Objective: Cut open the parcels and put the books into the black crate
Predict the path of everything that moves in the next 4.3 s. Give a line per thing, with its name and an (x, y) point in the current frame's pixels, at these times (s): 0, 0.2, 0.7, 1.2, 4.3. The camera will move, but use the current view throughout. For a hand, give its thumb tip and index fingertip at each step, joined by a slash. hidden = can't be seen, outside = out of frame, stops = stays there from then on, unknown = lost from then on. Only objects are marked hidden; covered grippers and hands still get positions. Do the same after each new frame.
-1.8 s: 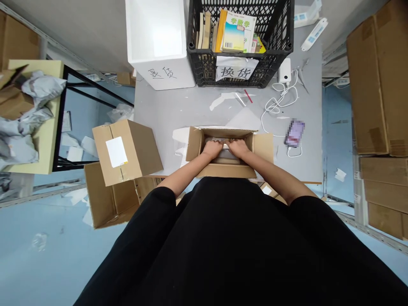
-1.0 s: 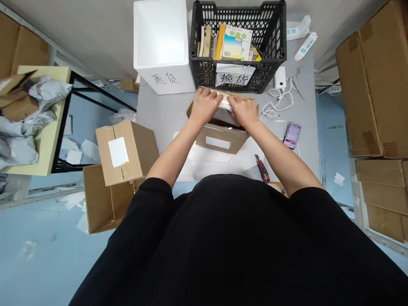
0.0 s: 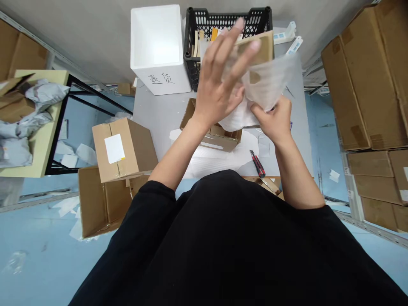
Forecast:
open brown cardboard box: (210, 132) (210, 132) (210, 132) (210, 132) (348, 259)
paperback book with colorful front and yellow back: (254, 64) (251, 91) (245, 144) (273, 158) (258, 177)
translucent white foam wrap: (258, 89) (251, 103) (246, 152) (265, 165) (228, 128)
left hand: (241, 84)/(241, 56) (231, 104)/(218, 93) (233, 144)/(233, 143) (260, 164)/(258, 159) (308, 198)/(308, 202)
right hand: (252, 104)/(251, 94) (252, 116)/(251, 107) (249, 155)/(248, 150) (273, 170)/(271, 166) unknown

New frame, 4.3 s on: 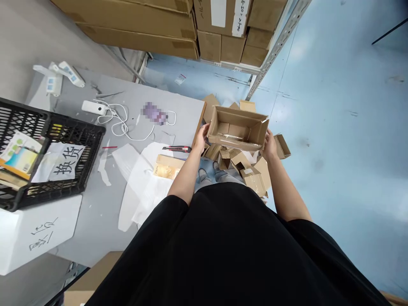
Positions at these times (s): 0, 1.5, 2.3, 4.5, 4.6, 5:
paperback book with colorful front and yellow back: (168, 168) (160, 176) (159, 171) (155, 183) stops
left hand: (203, 126)/(209, 125) (160, 190)/(163, 189) (162, 183)/(161, 181) (155, 187)/(152, 189) stops

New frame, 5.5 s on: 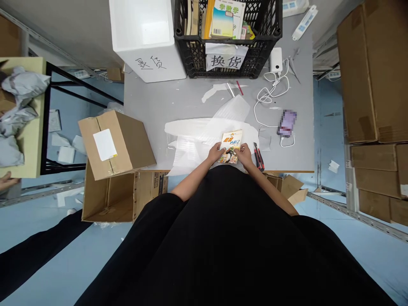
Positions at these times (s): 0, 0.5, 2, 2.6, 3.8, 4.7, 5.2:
paperback book with colorful front and yellow back: (230, 147) (226, 144) (222, 146) (226, 144) (224, 151) (224, 117) (229, 10)
left hand: (225, 149)/(223, 144) (228, 145)/(229, 147) (212, 147)/(210, 140) (217, 144)/(216, 146) (213, 154)/(213, 149) (213, 124)/(213, 119) (219, 30)/(217, 20)

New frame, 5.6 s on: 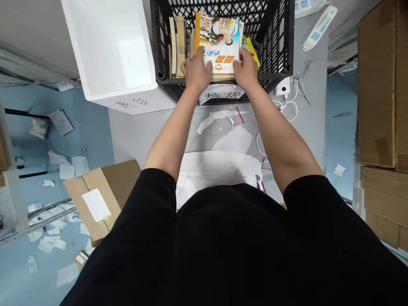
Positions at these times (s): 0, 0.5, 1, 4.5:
paperback book with colorful front and yellow back: (219, 45) (220, 54) stops
taped cardboard parcel with white labels: (102, 197) (102, 197) (102, 197) (220, 190)
left hand: (210, 66)/(205, 50) (199, 150)/(196, 144) (193, 186)/(193, 181) (187, 196)/(194, 191)
right hand: (231, 59)/(234, 51) (243, 156)/(243, 155) (230, 191)/(230, 187) (253, 209)/(252, 206)

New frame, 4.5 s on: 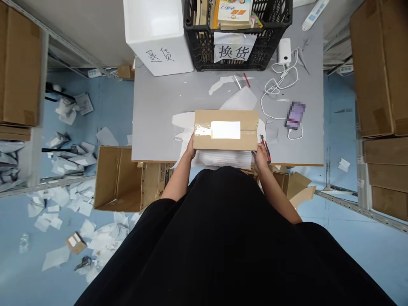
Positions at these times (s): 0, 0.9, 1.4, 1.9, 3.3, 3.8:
right hand: (255, 145)/(254, 146) (253, 135)/(250, 133) (253, 133)/(250, 129) (249, 136)/(247, 135) (251, 138)/(248, 136) (248, 141)/(248, 135)

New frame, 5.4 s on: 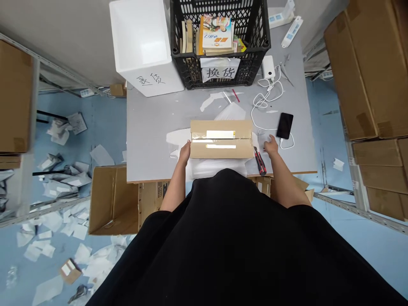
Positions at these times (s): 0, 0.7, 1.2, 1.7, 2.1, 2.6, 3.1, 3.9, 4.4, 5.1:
taped cardboard parcel with white labels: (221, 139) (220, 142) (221, 141) (219, 139) (221, 151) (221, 148) (221, 148) (219, 144) (217, 154) (217, 149)
left hand: (192, 142)/(195, 145) (195, 147)/(194, 148) (194, 142)/(195, 138) (190, 145)/(194, 141) (190, 147)/(192, 151) (194, 151)/(193, 156) (192, 158)/(194, 150) unknown
right hand: (265, 142)/(272, 135) (275, 131)/(281, 125) (248, 139)/(245, 138) (246, 143)/(242, 143) (247, 143)/(246, 148) (245, 146)/(244, 150) (244, 158)/(241, 158) (247, 146)/(244, 145) (243, 145)/(245, 146) (256, 161)/(255, 159)

